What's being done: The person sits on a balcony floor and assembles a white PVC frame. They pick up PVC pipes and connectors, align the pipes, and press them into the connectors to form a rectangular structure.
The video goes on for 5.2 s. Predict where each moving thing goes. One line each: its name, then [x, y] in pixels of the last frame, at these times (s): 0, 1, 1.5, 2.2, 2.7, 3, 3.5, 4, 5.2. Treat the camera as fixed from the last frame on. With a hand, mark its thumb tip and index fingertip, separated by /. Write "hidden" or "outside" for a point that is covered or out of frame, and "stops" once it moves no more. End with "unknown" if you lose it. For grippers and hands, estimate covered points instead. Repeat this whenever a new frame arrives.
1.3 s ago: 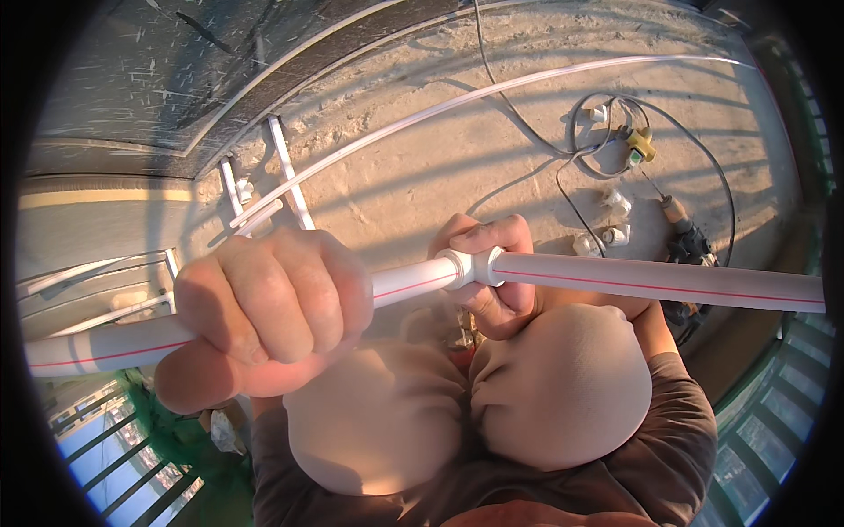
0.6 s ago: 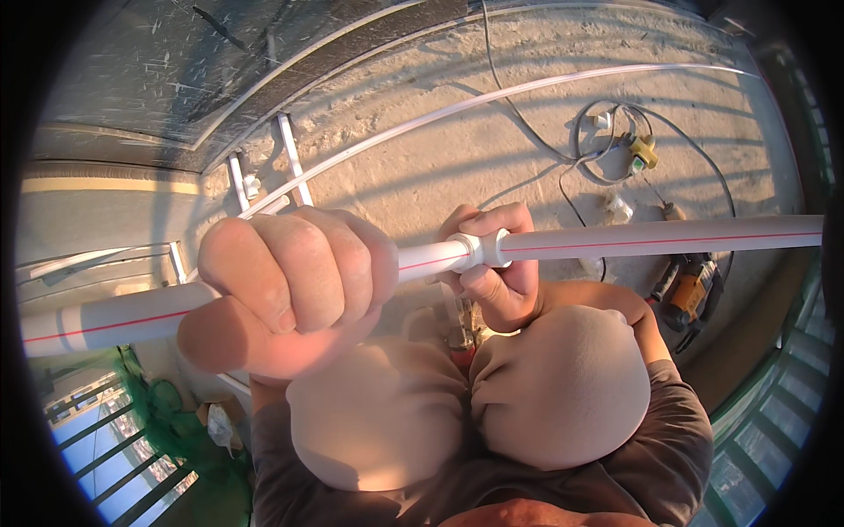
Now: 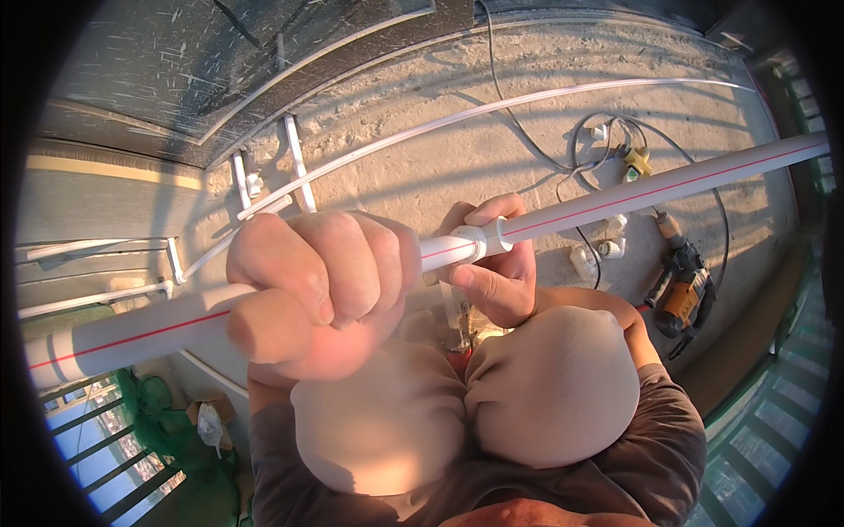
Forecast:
white red-striped PVC pipes joined by an elbow: [484, 240] [596, 258] [572, 288] [587, 226] [503, 223] [498, 214] [484, 210] [485, 225] [528, 163]
right hand: [457, 276]/[475, 213] [469, 237]/[582, 131] [484, 257]/[499, 223] [557, 247]/[488, 141] [469, 268]/[458, 207] [473, 260]/[467, 210] [434, 263]/[430, 215] [429, 270]/[439, 233] [487, 215]/[504, 163]

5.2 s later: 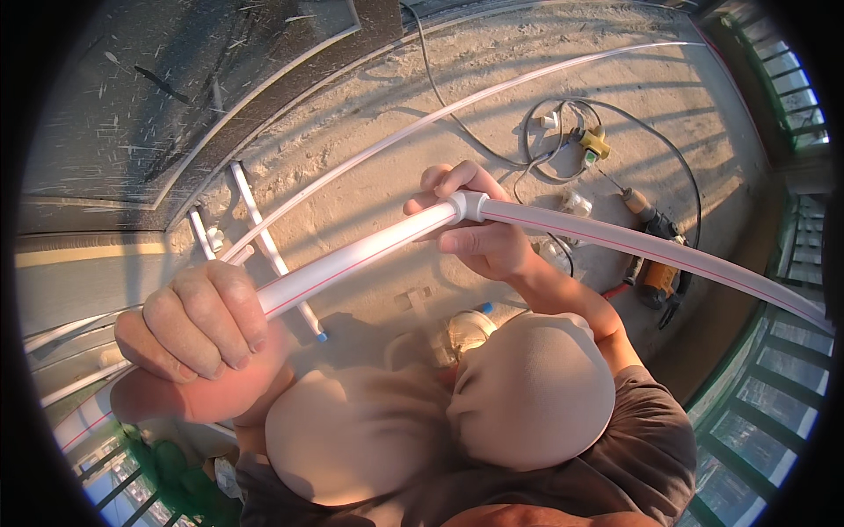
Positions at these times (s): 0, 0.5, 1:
white red-striped PVC pipes joined by an elbow: [468, 204] [467, 184] [547, 154]
left hand: [121, 402]/[187, 376] [175, 285]/[206, 322] unknown
right hand: [440, 249]/[448, 191] [434, 225]/[440, 186] [490, 245]/[502, 181]

